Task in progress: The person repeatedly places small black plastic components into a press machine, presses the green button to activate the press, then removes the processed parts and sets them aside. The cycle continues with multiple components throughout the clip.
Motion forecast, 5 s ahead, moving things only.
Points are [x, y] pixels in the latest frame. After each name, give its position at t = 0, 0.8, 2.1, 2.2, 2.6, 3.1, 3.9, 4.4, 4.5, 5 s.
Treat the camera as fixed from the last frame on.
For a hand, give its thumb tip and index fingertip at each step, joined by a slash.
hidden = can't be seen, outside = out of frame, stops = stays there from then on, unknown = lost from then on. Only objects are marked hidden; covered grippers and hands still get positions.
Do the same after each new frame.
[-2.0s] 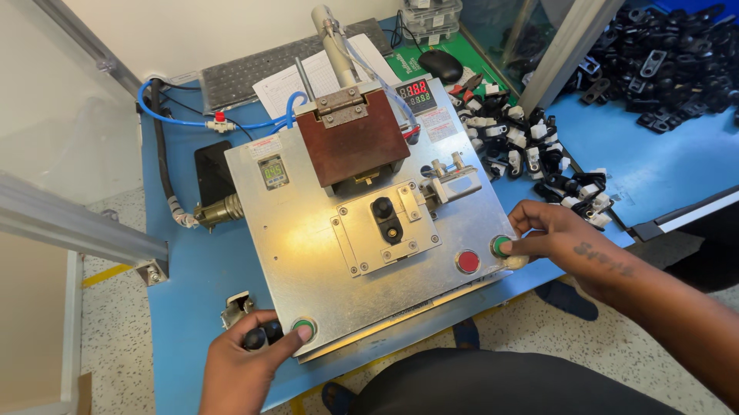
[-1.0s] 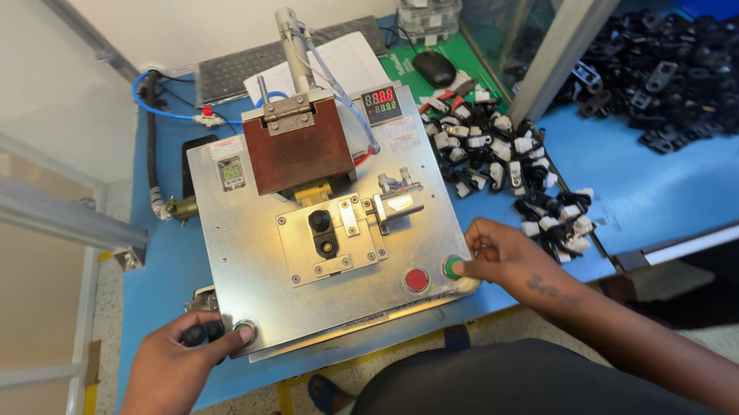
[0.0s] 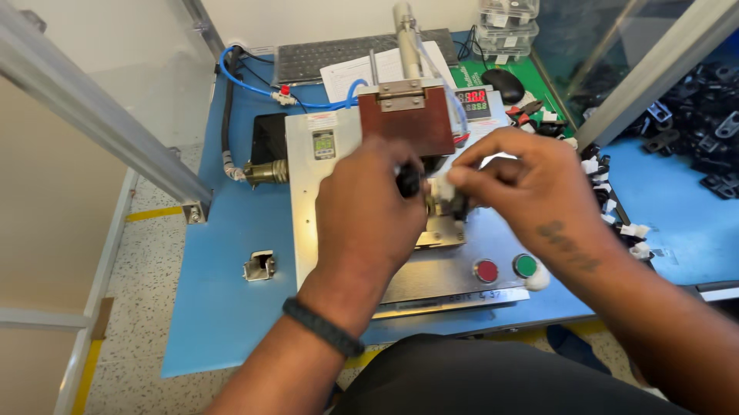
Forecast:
bunch of black plastic parts: [408, 180] [271, 283] hidden hidden hidden hidden hidden hidden hidden hidden
black plastic part with white connector: [450, 194] [414, 206] [407, 206] [407, 206] [395, 201] [417, 209] stops
left hand: [412, 183]/[400, 168] [301, 291]/[285, 264] outside outside [175, 330]/[164, 309] [315, 288]/[316, 285] [317, 290]/[313, 282] [321, 294]/[316, 285] [323, 293]/[318, 283] [333, 285]/[310, 271]
right hand: [456, 181]/[458, 175] [489, 231]/[510, 206] [399, 208]/[395, 196] [395, 209]/[391, 198] [371, 200]/[372, 199] [506, 250]/[522, 231] [509, 257]/[520, 255] [520, 262]/[523, 256] [523, 263]/[526, 257] [575, 235]/[581, 224]

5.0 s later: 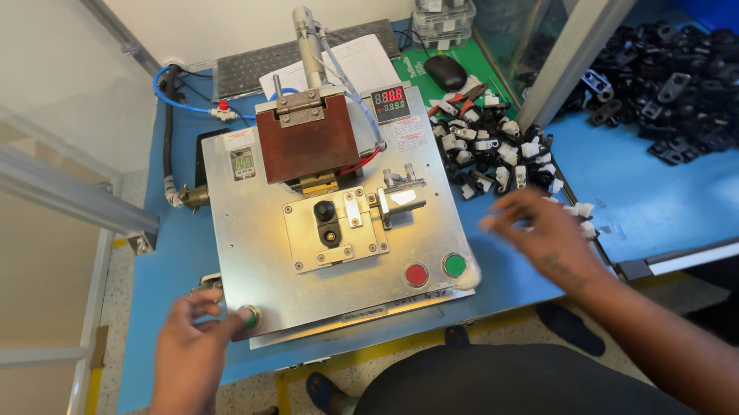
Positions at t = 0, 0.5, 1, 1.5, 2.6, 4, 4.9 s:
black plastic part with white connector: [328, 224] [328, 223] [184, 218] [217, 325] [220, 318] [224, 315] [208, 327]
black plastic part with white connector: hidden [499, 180] [316, 219] [314, 223] [319, 226] stops
left hand: [244, 308]/[225, 296] [328, 232]/[309, 205] [129, 223]/[120, 219] [207, 326]/[212, 319] [234, 323]/[233, 314] [222, 319]/[227, 311] [244, 317]/[240, 314]
right hand: [491, 227]/[500, 215] [497, 190]/[488, 175] [271, 229]/[259, 213] [282, 236]/[265, 195] [397, 251]/[406, 216] [338, 231]/[347, 216] [440, 270]/[448, 261]

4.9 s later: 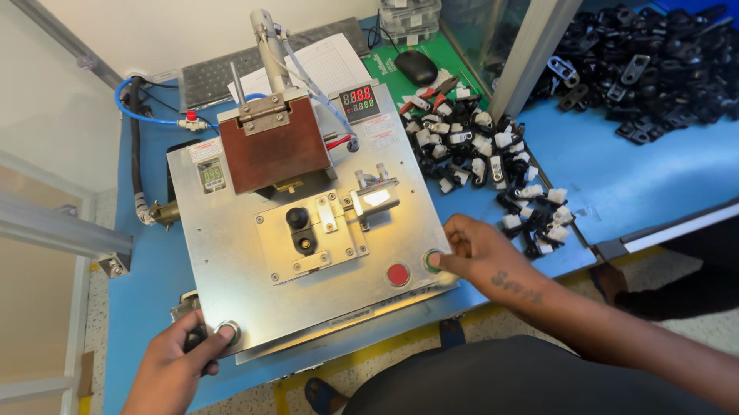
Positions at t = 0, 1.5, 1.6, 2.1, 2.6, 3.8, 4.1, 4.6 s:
black plastic part with white connector: [301, 231] [163, 302] [177, 330] [197, 332] [204, 341] [194, 329] stops
left hand: [230, 328]/[227, 325] [137, 303]/[137, 295] [151, 326]/[155, 317] [212, 332]/[211, 325] [227, 338]/[223, 327] [186, 337]/[195, 326] [203, 340]/[207, 331] [216, 330]/[214, 324]
right hand: [428, 262]/[435, 253] [230, 240]/[235, 222] [224, 241]/[227, 221] [349, 240]/[368, 200] [407, 261]/[427, 257] [219, 242]/[221, 241] [227, 237]/[229, 234] [399, 265]/[417, 259]

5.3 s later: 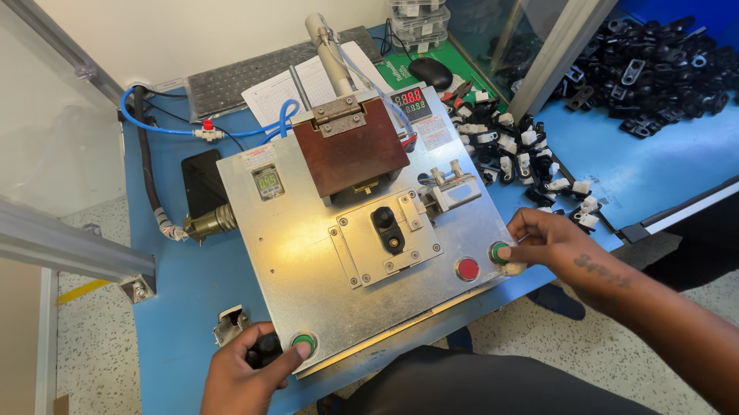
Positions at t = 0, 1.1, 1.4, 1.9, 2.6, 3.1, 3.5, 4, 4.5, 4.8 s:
black plastic part with white connector: [267, 347] [278, 351] [281, 345] [394, 229] hidden hidden hidden hidden hidden hidden
black plastic part with white connector: [388, 229] [388, 229] [388, 229] [402, 247] [240, 349] [256, 352] [266, 351] [222, 364] [230, 367] [257, 350]
black plastic part with white connector: hidden hidden [556, 216] [519, 178] [390, 229] [385, 233] [385, 233] [394, 235] [381, 236] [387, 229]
left hand: [307, 340]/[294, 338] [315, 346]/[296, 346] [328, 315]/[305, 314] [422, 228]/[400, 216] [264, 346]/[247, 339] [301, 350]/[284, 352] [309, 352]/[293, 350] [243, 352]/[226, 341] [251, 356]/[241, 350] [285, 350]/[267, 337]
right hand: [494, 255]/[502, 251] [527, 257]/[530, 251] [574, 239]/[552, 222] [544, 174]/[529, 162] [351, 244]/[349, 226] [491, 260]/[500, 241] [503, 260]/[509, 248] [382, 246]/[390, 223] [368, 247]/[367, 236] [362, 242]/[364, 232]

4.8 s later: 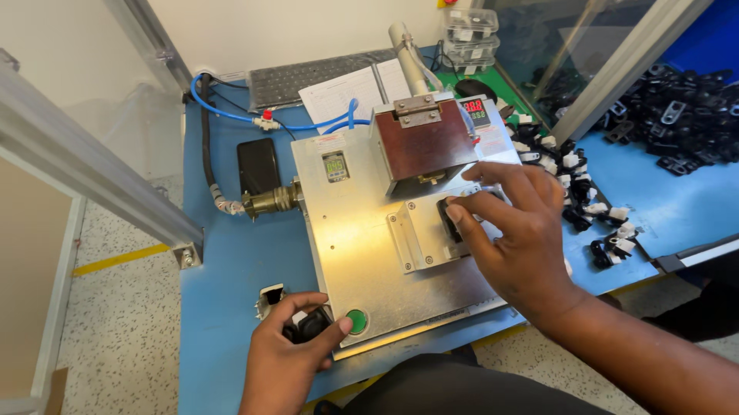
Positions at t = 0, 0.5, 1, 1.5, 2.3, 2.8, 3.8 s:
black plastic part with white connector: [308, 326] [313, 321] [309, 326] [311, 323] [312, 325] [355, 296] [283, 357]
black plastic part with white connector: [451, 219] [446, 228] [446, 228] [446, 228] [446, 228] [446, 228] [321, 348]
black plastic part with white connector: hidden hidden hidden hidden hidden [597, 220] [441, 227]
left hand: [347, 322]/[326, 311] [359, 323]/[338, 315] [364, 324]/[342, 319] [363, 325]/[344, 320] [364, 324]/[338, 319] [425, 279]/[395, 272] [321, 353]/[304, 331]
right hand: [448, 219]/[450, 210] [555, 246]/[564, 227] [542, 260]/[550, 261] [548, 260]/[541, 256] [559, 263]/[551, 255] [614, 225]/[613, 211] [405, 227]/[426, 211]

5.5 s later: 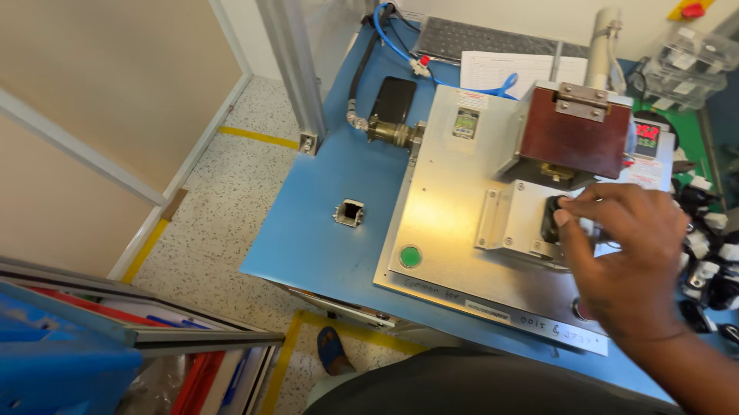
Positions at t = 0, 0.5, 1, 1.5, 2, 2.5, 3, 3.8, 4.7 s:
black plastic part with white connector: [554, 219] [553, 217] [540, 220] [540, 220] [540, 220] [540, 220] [540, 220] [548, 229] [357, 242]
black plastic part with white connector: hidden hidden hidden hidden hidden hidden hidden [677, 239] [553, 215]
right hand: [563, 213]/[569, 207] [558, 203]/[566, 207] [650, 297]/[664, 296] [631, 314]/[633, 313] [632, 312]/[631, 308] [649, 316]/[647, 308] [688, 324]/[693, 320] [702, 247]/[697, 210] [603, 259]/[643, 217]

